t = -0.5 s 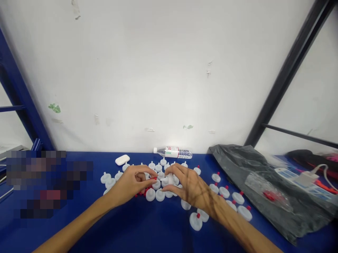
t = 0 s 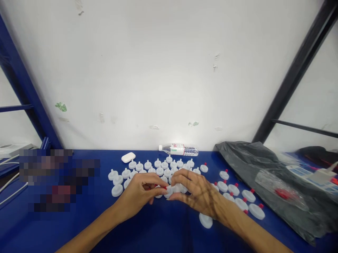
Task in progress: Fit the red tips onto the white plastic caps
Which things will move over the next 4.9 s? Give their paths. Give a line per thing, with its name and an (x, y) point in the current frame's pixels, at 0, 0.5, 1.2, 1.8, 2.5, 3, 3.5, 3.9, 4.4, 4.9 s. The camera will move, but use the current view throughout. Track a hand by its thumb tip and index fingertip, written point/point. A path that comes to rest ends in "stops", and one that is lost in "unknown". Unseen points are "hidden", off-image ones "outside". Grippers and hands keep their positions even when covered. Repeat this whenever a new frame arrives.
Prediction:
white plastic cap: (173, 190) (174, 190) (168, 198) (193, 165) (207, 176) stops
white plastic cap: (197, 172) (197, 172) (197, 172) (197, 172) (197, 172) (197, 173) (199, 165) (201, 158) (201, 158) (201, 164)
small red tip: (166, 188) (167, 190) (182, 173) (194, 160) hidden hidden hidden hidden hidden hidden
left hand: (168, 191)/(169, 189) (169, 192)/(168, 192) (175, 214)/(178, 208) (160, 183)/(165, 182) (148, 172)/(153, 168) (147, 175)/(155, 171) (148, 179)/(152, 180) (150, 188)/(153, 189) (152, 189)/(153, 191) (156, 184)/(152, 186)
right hand: (170, 200)/(170, 187) (173, 195)/(170, 187) (172, 206)/(166, 202) (193, 163)/(194, 163) (200, 166)/(198, 166) (198, 169)/(198, 171) unknown

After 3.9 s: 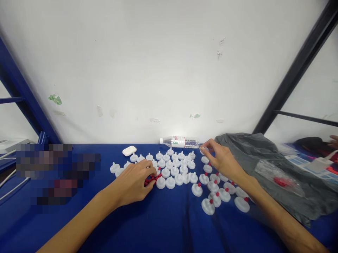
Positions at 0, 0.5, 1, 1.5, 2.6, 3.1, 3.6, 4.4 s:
white plastic cap: (203, 150) (204, 149) (204, 155) (189, 178) (180, 181) (181, 186) (178, 203) (201, 168)
small red tip: hidden hidden (156, 174) (166, 174) (176, 187) (176, 192) (180, 217) hidden
left hand: (153, 179)/(156, 180) (154, 180)/(156, 182) (159, 175)/(155, 177) (166, 177)/(167, 175) (172, 183)/(176, 183) (178, 196)/(177, 166) (190, 230)/(184, 216) (152, 176)/(156, 180)
right hand: (203, 148)/(203, 150) (201, 149)/(201, 151) (199, 153)/(200, 152) (181, 192)/(191, 185) (179, 192)/(181, 179) (183, 202)/(181, 187) (178, 209)/(175, 204) (199, 163)/(201, 166)

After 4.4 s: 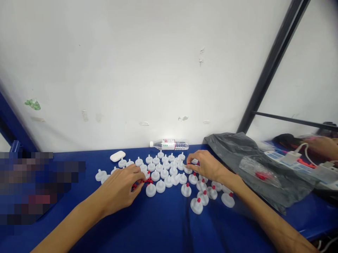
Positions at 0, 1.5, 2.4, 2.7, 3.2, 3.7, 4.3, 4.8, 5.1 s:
white plastic cap: hidden (173, 186) (168, 194) (164, 199) (181, 170) (186, 173) (183, 176) stops
white plastic cap: hidden hidden hidden hidden hidden hidden hidden (177, 164) (172, 171)
small red tip: hidden (158, 185) (166, 205) (165, 209) (183, 166) (186, 169) hidden hidden hidden
left hand: (140, 181)/(144, 184) (155, 188)/(163, 186) (169, 215)/(171, 178) (172, 222)/(176, 198) (148, 180)/(155, 173) (137, 180)/(141, 182) (139, 180)/(140, 184) (148, 180)/(151, 176) (150, 180)/(152, 178)
right hand: (187, 164)/(189, 166) (167, 202)/(170, 184) (169, 202)/(166, 200) unknown

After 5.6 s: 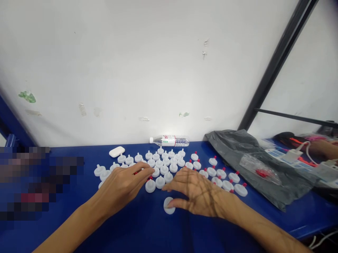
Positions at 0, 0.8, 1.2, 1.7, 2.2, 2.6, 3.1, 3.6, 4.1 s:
white plastic cap: (170, 205) (171, 183) (172, 182) (170, 180) (167, 186) (168, 179) (183, 162) (180, 173) (178, 178)
small red tip: hidden hidden hidden (161, 181) (160, 181) (160, 180) (178, 159) (179, 168) hidden
right hand: (168, 208)/(165, 194) (171, 190)/(165, 180) (170, 190)/(166, 182) (171, 187)/(167, 172) (170, 198)/(161, 177) (171, 184)/(162, 174) (182, 162)/(178, 160) (176, 173)/(178, 171) (174, 171)/(174, 172)

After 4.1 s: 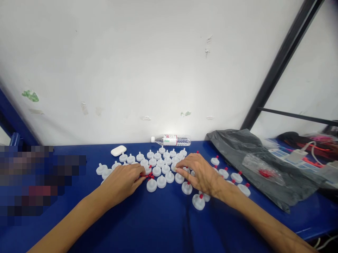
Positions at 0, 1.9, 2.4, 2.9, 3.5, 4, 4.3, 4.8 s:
white plastic cap: (175, 167) (170, 179) (169, 183) (167, 184) (177, 161) (178, 166) stops
small red tip: hidden (159, 178) (161, 183) (159, 183) (179, 160) (178, 162) stops
left hand: (144, 175)/(143, 179) (158, 179)/(159, 179) (154, 181)/(162, 185) (155, 182)/(159, 184) (142, 170)/(144, 171) (145, 176)/(148, 179) (145, 175)/(147, 177) (147, 169)/(147, 172)
right hand: (176, 171)/(176, 171) (172, 188)/(169, 180) (180, 186)/(167, 189) (173, 190)/(168, 197) (180, 162)/(176, 160) (178, 164)/(177, 163) (180, 160)/(178, 159) (183, 158)/(181, 156)

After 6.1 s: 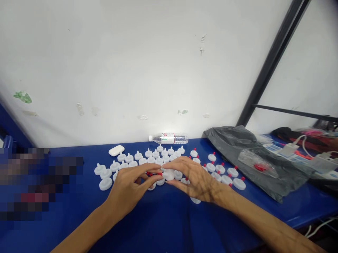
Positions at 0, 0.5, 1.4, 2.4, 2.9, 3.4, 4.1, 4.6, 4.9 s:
white plastic cap: (168, 174) (168, 173) (166, 176) (181, 156) (181, 162) (181, 162) hidden hidden hidden
white plastic cap: (181, 150) (181, 150) (181, 150) (181, 150) (181, 150) (181, 148) (166, 170) (165, 175) (165, 175)
small red tip: (160, 174) (159, 173) (159, 174) (178, 166) (184, 163) (184, 163) hidden hidden hidden
left hand: (160, 175)/(161, 170) (157, 175)/(160, 170) (155, 176)/(157, 177) (146, 174)/(147, 176) (143, 175)/(144, 178) (144, 171)/(148, 170) (152, 173)/(159, 168) (147, 176)/(163, 170) (151, 176)/(163, 171)
right hand: (169, 184)/(162, 167) (170, 183)/(164, 167) (171, 181)/(160, 171) (184, 155)/(181, 156) (185, 152)/(182, 152) (183, 149)/(180, 152) (173, 174)/(172, 176) (171, 181)/(171, 182) (171, 181)/(171, 180)

